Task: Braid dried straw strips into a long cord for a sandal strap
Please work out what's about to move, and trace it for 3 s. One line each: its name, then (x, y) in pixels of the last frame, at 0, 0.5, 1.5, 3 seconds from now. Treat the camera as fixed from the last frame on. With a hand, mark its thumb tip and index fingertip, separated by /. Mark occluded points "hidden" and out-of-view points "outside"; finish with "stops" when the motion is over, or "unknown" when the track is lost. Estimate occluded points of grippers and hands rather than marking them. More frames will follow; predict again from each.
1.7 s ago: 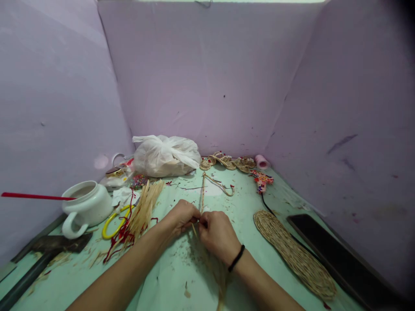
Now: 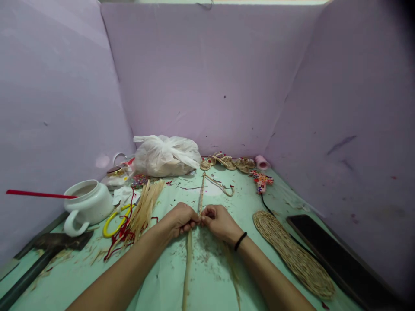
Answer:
left hand: (199, 221)/(197, 224) (199, 221)/(196, 223) (206, 238)/(204, 240) (198, 223)/(195, 226)
right hand: (203, 220)/(202, 222) (200, 229)/(199, 235) (203, 224)/(205, 224) (201, 224)/(203, 226)

